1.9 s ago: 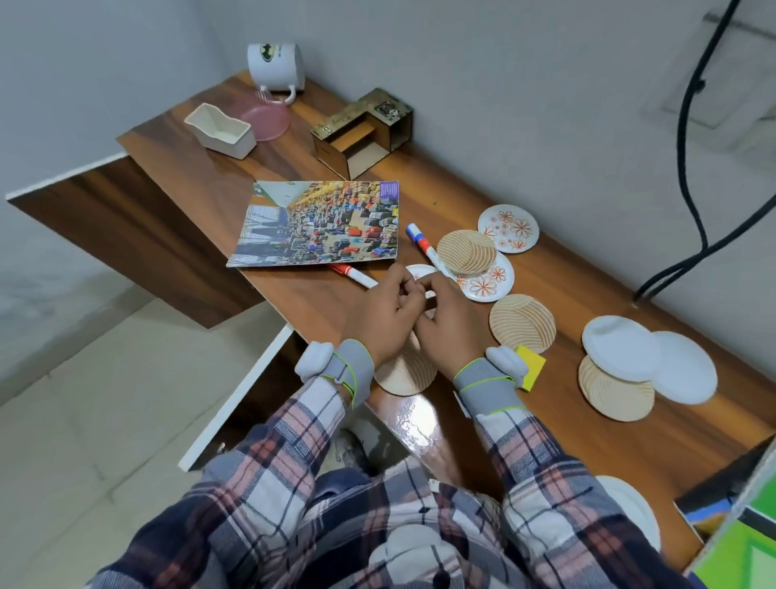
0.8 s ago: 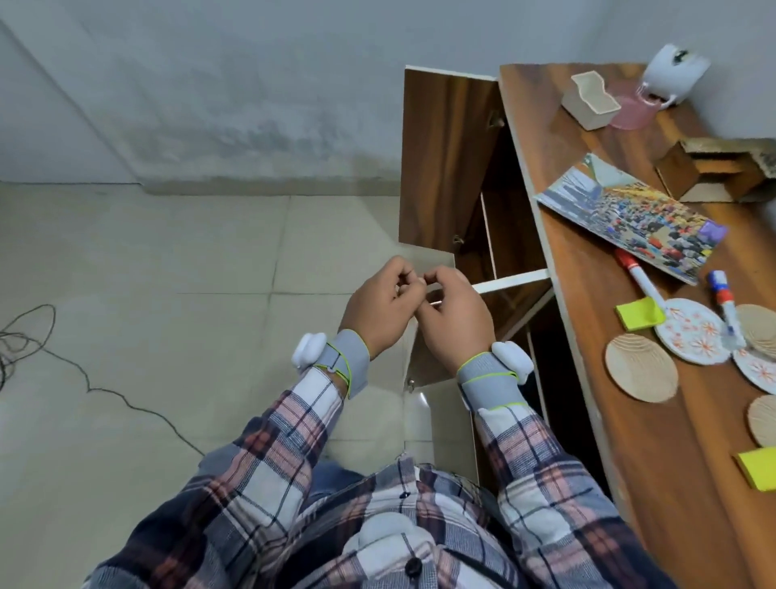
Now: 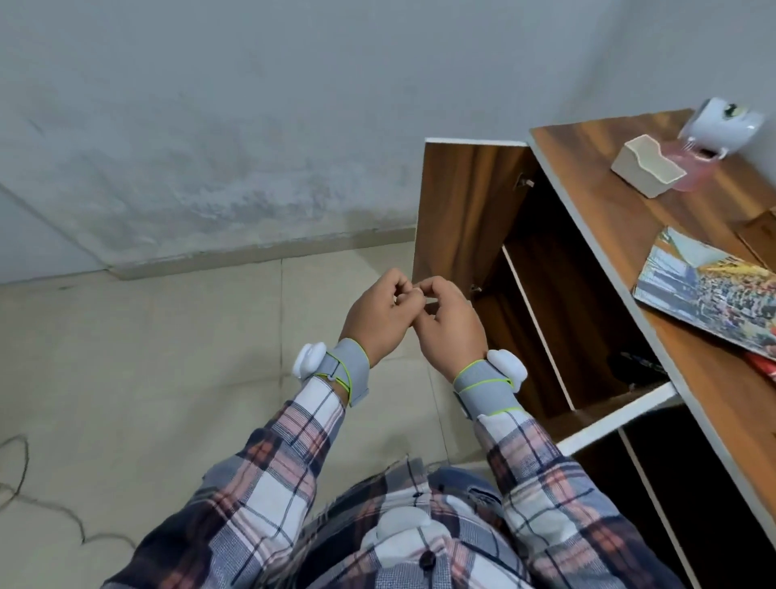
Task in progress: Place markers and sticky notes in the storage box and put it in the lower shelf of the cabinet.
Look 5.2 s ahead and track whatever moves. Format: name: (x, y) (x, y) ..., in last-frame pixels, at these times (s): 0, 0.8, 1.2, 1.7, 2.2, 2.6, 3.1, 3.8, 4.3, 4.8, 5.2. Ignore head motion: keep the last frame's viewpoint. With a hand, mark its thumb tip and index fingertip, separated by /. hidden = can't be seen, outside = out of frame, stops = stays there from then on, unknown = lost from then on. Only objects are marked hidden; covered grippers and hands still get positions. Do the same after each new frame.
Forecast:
wooden storage box with panda print: (760, 238) (760, 238) (760, 238) (760, 238) (760, 238) outside outside outside outside outside outside
left hand: (416, 294)/(407, 300) (475, 168)/(468, 172) (558, 199)/(548, 201) (705, 189)/(696, 192) (759, 221)/(755, 196) outside/(772, 217) outside (768, 310)/(773, 284) outside outside outside
right hand: (406, 301)/(412, 302) (467, 174)/(472, 173) (551, 201)/(557, 206) (687, 199)/(699, 199) (745, 224)/outside (773, 229)/outside (760, 233)/outside (734, 328)/outside (736, 488)/outside outside outside

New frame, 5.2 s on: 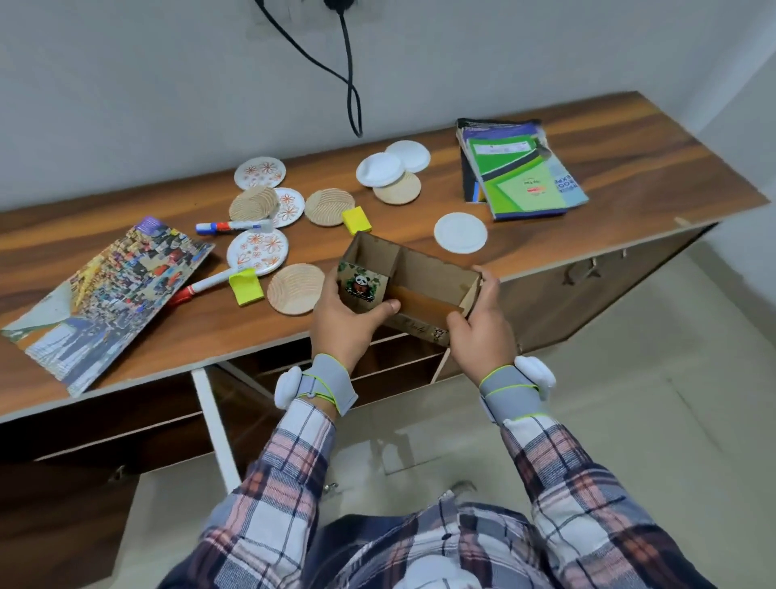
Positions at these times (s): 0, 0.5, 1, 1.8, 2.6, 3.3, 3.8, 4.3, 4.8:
wooden storage box with panda print: (407, 287) (388, 260) (361, 215) (358, 188) stops
red-capped marker: (205, 284) (205, 284) (205, 284) (205, 284) (199, 280) (195, 261) (235, 207) (222, 207) (260, 153)
blue-capped marker: (233, 226) (233, 226) (233, 226) (233, 226) (233, 226) (233, 226) (220, 223) (213, 221) (229, 148)
left hand: (398, 302)/(358, 270) (382, 277)/(331, 262) (352, 232)/(308, 213) (358, 232)/(299, 215) (193, 290)/(158, 296) (141, 239)/(144, 242) (224, 226)/(220, 214) (209, 232)/(204, 229) (237, 157)/(229, 139)
right hand: (456, 314)/(475, 266) (435, 256)/(433, 220) (403, 220)/(407, 195) (375, 199)/(365, 168) (216, 273)/(200, 267) (198, 249)/(195, 246) (240, 210)/(234, 199) (226, 210)/(221, 201) (257, 159)/(257, 143)

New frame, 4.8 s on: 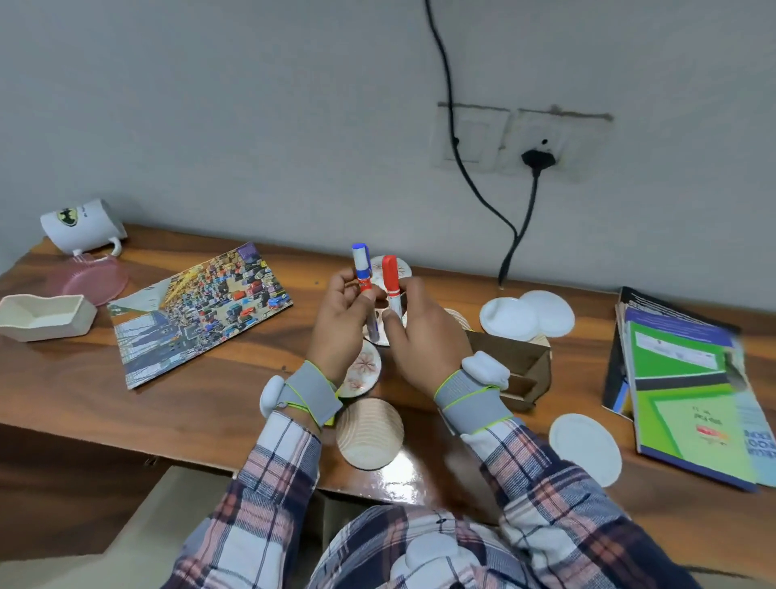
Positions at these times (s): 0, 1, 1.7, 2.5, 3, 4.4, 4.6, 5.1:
wooden storage box with panda print: (512, 369) (489, 361) (457, 354) (245, 358) (278, 336) (284, 334) (285, 332) (295, 332)
red-capped marker: (393, 289) (494, 334) (482, 322) (225, 342) (257, 325) (262, 327) (260, 326) (269, 323)
blue-capped marker: (365, 282) (477, 335) (469, 321) (249, 338) (282, 326) (282, 330) stops
yellow sticky note pad: (330, 420) (330, 420) (330, 420) (330, 420) (322, 409) (290, 344) (285, 351) (293, 352)
left hand: (369, 293)/(369, 274) (494, 356)/(475, 307) (454, 377)/(437, 321) (246, 376)/(199, 345) (265, 359)/(223, 323) (277, 364)/(232, 329) (281, 364)/(234, 331) (286, 357)/(242, 325)
right hand: (387, 309)/(394, 288) (497, 339)/(501, 312) (465, 323)/(475, 289) (271, 351)/(265, 324) (307, 391)/(309, 366) (295, 346)/(291, 333) (287, 357)/(281, 340) (317, 364)/(310, 347)

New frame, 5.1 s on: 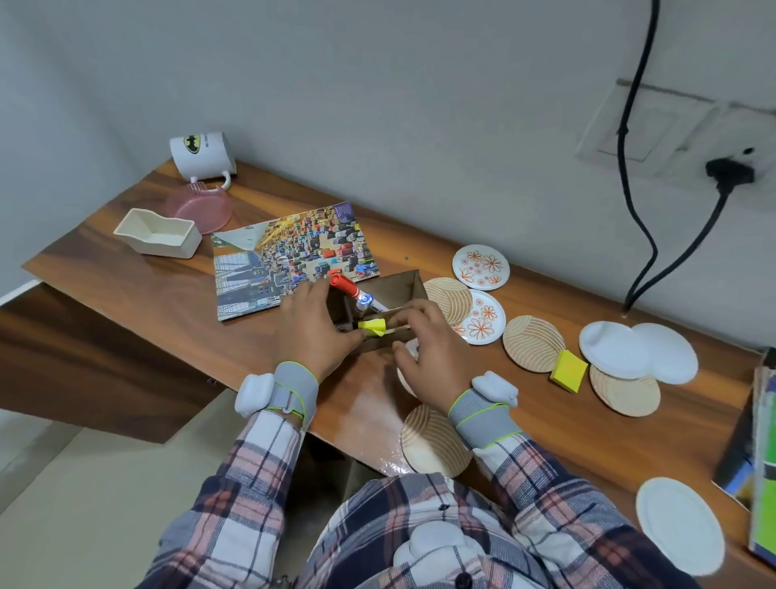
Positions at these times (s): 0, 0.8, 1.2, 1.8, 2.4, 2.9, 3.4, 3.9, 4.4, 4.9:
wooden storage box with panda print: (378, 307) (511, 335) (509, 342) (508, 341) (506, 339) (507, 338) (507, 338) (513, 344) (557, 383) (582, 409)
red-capped marker: (354, 291) (493, 311) (493, 321) (489, 319) (487, 317) (488, 316) (488, 319) (492, 323) (540, 359) (568, 389)
blue-capped marker: (364, 302) (522, 323) (526, 335) (527, 331) (525, 331) (523, 329) (522, 329) (529, 337) (574, 378) (597, 408)
yellow sticky note pad: (372, 327) (508, 350) (503, 358) (502, 358) (501, 358) (500, 355) (500, 356) (502, 362) (545, 400) (564, 424)
yellow sticky note pad: (569, 370) (571, 369) (549, 399) (548, 397) (552, 363) (537, 363) (535, 349) (528, 359) (565, 399) (578, 424)
left hand: (366, 330)/(329, 287) (502, 356)/(467, 308) (499, 363)/(464, 314) (498, 365)/(463, 312) (496, 363)/(462, 314) (494, 361)/(460, 311) (494, 363)/(459, 311) (495, 365)/(466, 315) (549, 414)/(519, 349) (568, 433)/(544, 372)
right hand: (398, 346)/(394, 327) (551, 402)/(557, 378) (542, 408)/(556, 392) (573, 387)/(565, 384) (566, 370)/(558, 352) (556, 362)/(547, 357) (529, 350)/(548, 331) (509, 374)/(533, 359) (545, 411)/(570, 419) (566, 432)/(593, 452)

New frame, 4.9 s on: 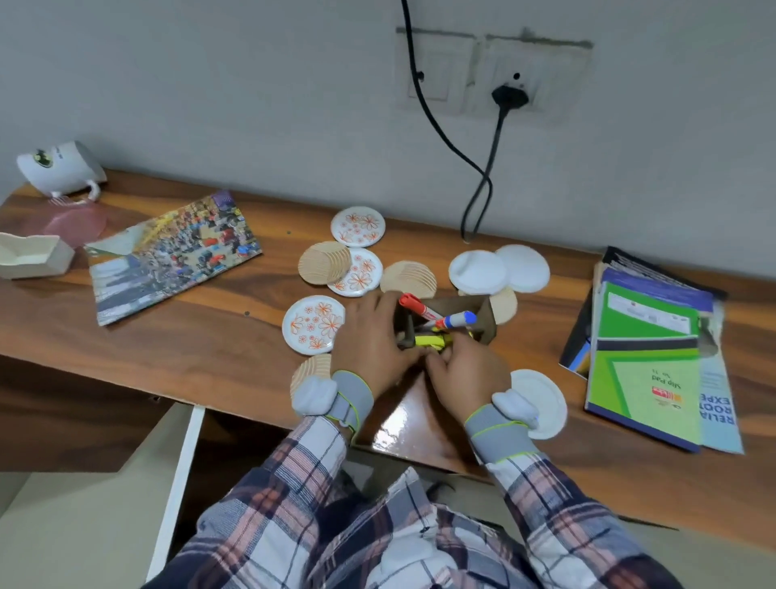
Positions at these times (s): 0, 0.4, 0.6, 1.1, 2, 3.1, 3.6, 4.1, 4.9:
wooden storage box with panda print: (439, 325) (431, 322) (412, 329) stops
stack of booklets with green notepad: (651, 355) (651, 355) (651, 355) (651, 355) (647, 342) (607, 320) (579, 295) (659, 286) (663, 334)
left hand: (425, 348)/(400, 301) (412, 369)/(376, 284) (402, 397)/(345, 311) (363, 456)/(331, 391) (655, 435)/(628, 381) (641, 325)/(581, 298) unknown
right hand: (429, 348)/(448, 359) (428, 360)/(451, 321) (433, 378)/(464, 331) (365, 436)/(374, 404) (661, 420)/(676, 393) (714, 342)/(713, 327) (669, 330)/(666, 312) outside (742, 388)/(722, 350)

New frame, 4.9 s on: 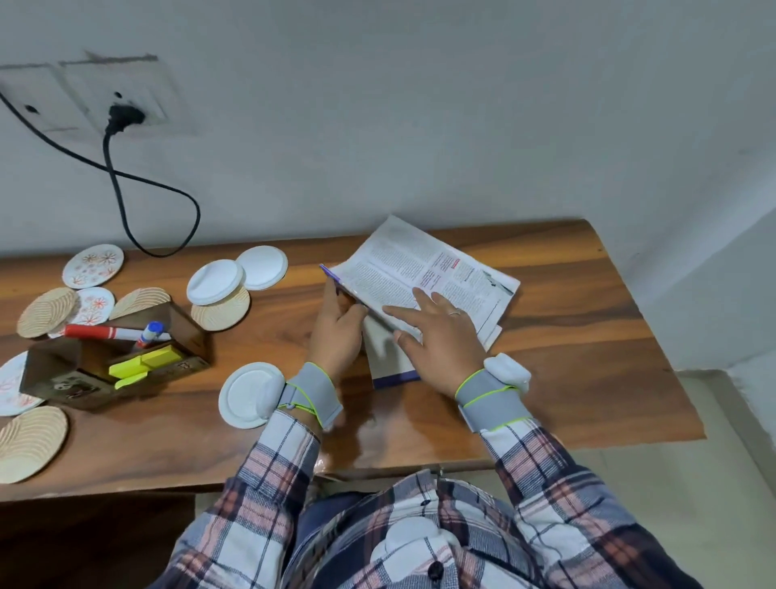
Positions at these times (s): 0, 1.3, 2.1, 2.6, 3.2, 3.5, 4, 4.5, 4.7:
stack of booklets with green notepad: (418, 295) (367, 302) stops
left hand: (363, 312)/(354, 274) (21, 528)/(38, 488) outside outside outside outside outside outside outside
right hand: (395, 329)/(384, 300) (15, 517)/outside outside outside outside outside outside outside outside

